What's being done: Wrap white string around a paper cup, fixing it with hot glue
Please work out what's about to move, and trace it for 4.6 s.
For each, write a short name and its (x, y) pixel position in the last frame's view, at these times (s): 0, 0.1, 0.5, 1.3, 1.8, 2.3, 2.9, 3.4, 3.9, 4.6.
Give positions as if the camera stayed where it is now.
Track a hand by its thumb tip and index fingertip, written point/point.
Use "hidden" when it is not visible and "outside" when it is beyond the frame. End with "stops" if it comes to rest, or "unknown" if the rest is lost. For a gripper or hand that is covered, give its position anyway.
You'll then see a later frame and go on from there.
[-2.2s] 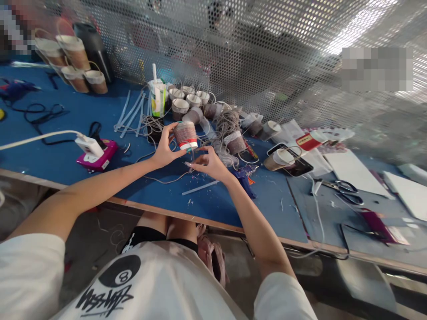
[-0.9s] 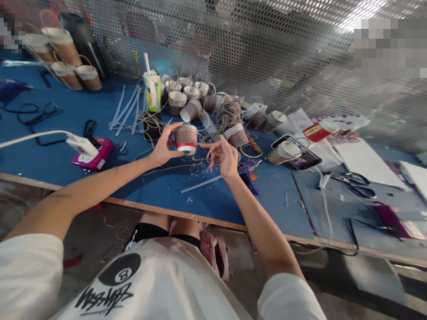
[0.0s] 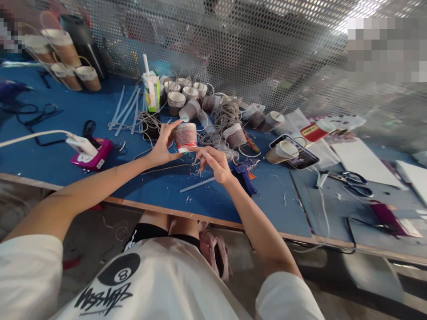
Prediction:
blue hot glue gun: (244, 176) (244, 176) (244, 176) (244, 176) (244, 176) (244, 176) (244, 176) (245, 172) (264, 153) (222, 154)
white string: (197, 155) (197, 156) (202, 148) (196, 156) (199, 149) (195, 153) (204, 145) (202, 160) (200, 158) (195, 156)
left hand: (186, 156)/(180, 122) (186, 158)/(181, 125) (181, 159)/(176, 127) (184, 160)/(181, 126) (183, 156)/(177, 121) (182, 153)/(174, 117) (184, 155)/(177, 126) (183, 154)/(188, 129) (188, 152)/(181, 126) (188, 152)/(178, 122)
right hand: (205, 152)/(198, 161) (206, 152)/(198, 160) (225, 136)/(212, 153) (209, 150)/(199, 162) (220, 142)/(207, 158) (218, 148)/(206, 161) (219, 146)/(215, 147) (238, 181)/(255, 172) (252, 160)/(255, 156) (203, 154)/(209, 162)

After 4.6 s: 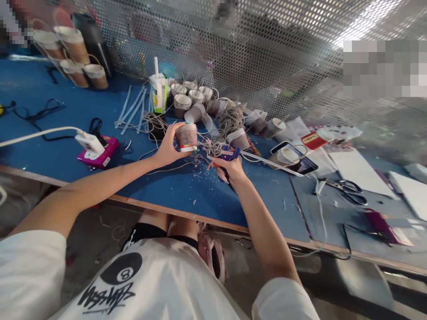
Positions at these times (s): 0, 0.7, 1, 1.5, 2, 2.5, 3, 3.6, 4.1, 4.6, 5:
string-wrapped paper cup with red band: (187, 137) (187, 138) (187, 138) (187, 136) (187, 135) (186, 135) (186, 133) (186, 135) (184, 131) (178, 128) (173, 123)
blue hot glue gun: (228, 157) (227, 158) (229, 158) (231, 157) (233, 156) (233, 156) (242, 157) (249, 175) (256, 181) stops
white string: (199, 158) (198, 160) (198, 159) (199, 159) (199, 158) (198, 159) (196, 162) (195, 162) (195, 155) (209, 140) (210, 146)
left hand: (193, 154)/(184, 124) (193, 155)/(186, 125) (193, 154)/(185, 125) (192, 153)/(183, 123) (190, 154)/(180, 121) (189, 155)/(179, 121) (186, 153)/(175, 118) (192, 153)/(184, 120) (189, 148)/(178, 117) (182, 140)/(168, 114) (176, 133)/(161, 112)
right hand: (208, 157)/(213, 165) (211, 160)/(216, 167) (213, 160)/(217, 165) (215, 160)/(218, 163) (215, 160)/(221, 163) (216, 161)/(222, 164) (233, 160)/(238, 160) (239, 170)/(248, 164) (199, 157)/(202, 153) (228, 135)/(233, 143) (252, 135)/(251, 141)

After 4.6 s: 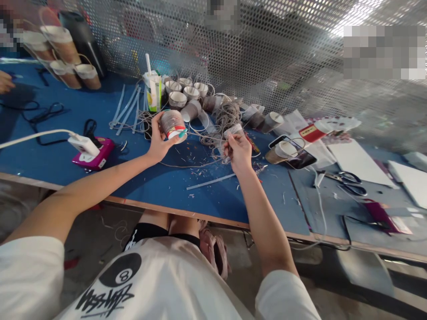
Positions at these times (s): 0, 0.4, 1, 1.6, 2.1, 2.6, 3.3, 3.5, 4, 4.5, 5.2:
string-wrapped paper cup with red band: (173, 126) (168, 122) (183, 136) (186, 141) stops
white string: (206, 137) (208, 143) (197, 152) (203, 149) (200, 159) (202, 156) (204, 151) (205, 149) (202, 149) (203, 159) (203, 157)
left hand: (178, 139)/(163, 113) (172, 131)/(156, 111) (188, 154)/(177, 120) (189, 158)/(185, 126) (189, 157)/(185, 126) (188, 157)/(179, 124) (184, 160)/(174, 124) (185, 159)/(174, 126) (184, 159)/(172, 127) (185, 164)/(179, 133) (188, 157)/(180, 122)
right hand: (225, 131)/(230, 139) (249, 130)/(248, 136) (201, 156)/(207, 145) (211, 140)/(215, 141) (215, 152)/(209, 165) (225, 145)/(216, 158) (241, 137)/(228, 152) (240, 141)/(229, 153) (231, 139)/(221, 157) (197, 163)/(213, 140) (203, 162)/(207, 150)

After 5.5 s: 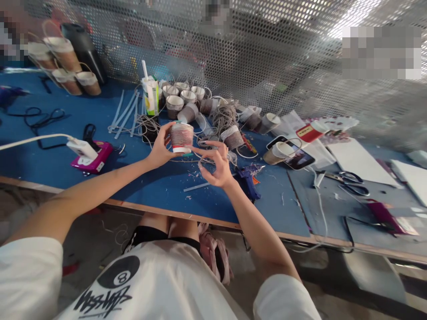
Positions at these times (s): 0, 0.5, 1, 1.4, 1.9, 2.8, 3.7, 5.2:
blue hot glue gun: (246, 180) (261, 166) (277, 152) (289, 141) (226, 149) (221, 152) (225, 152) (227, 152)
right hand: (201, 166)/(195, 152) (228, 165)/(244, 158) unknown

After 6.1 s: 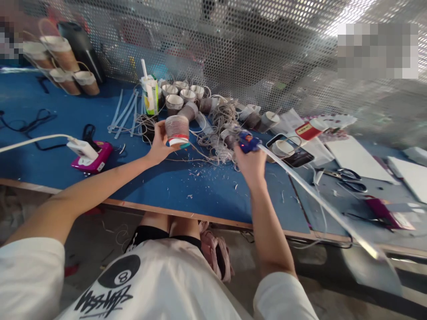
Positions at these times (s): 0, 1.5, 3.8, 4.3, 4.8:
blue hot glue gun: (248, 143) (246, 174) stops
left hand: (181, 150)/(168, 123) (186, 153)/(176, 130) (181, 155)/(172, 121) (182, 156)/(172, 122) (183, 158)/(172, 127)
right hand: (235, 146)/(237, 148) (222, 139)/(213, 143) (224, 142)/(214, 160) (215, 143)/(206, 159) (200, 156)/(211, 135)

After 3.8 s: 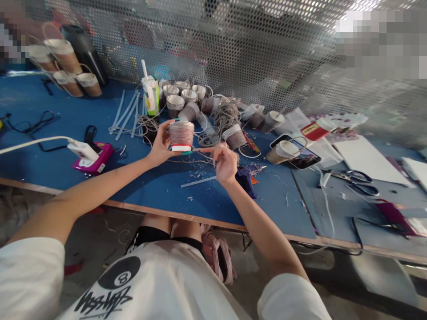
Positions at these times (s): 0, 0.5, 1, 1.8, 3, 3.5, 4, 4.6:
blue hot glue gun: (246, 178) (246, 178) (246, 178) (246, 178) (266, 145) (219, 154) (217, 155) (220, 155)
left hand: (181, 157)/(172, 122) (182, 158)/(172, 123) (183, 159)/(173, 128) (184, 147)/(171, 120) (182, 151)/(179, 127) (188, 151)/(178, 125) stops
right hand: (225, 143)/(215, 162) (216, 145)/(206, 161) (201, 158)/(211, 136) (196, 160)/(202, 136) (246, 142)/(250, 152) (201, 156)/(211, 165) (203, 159)/(209, 165) (208, 160)/(212, 163)

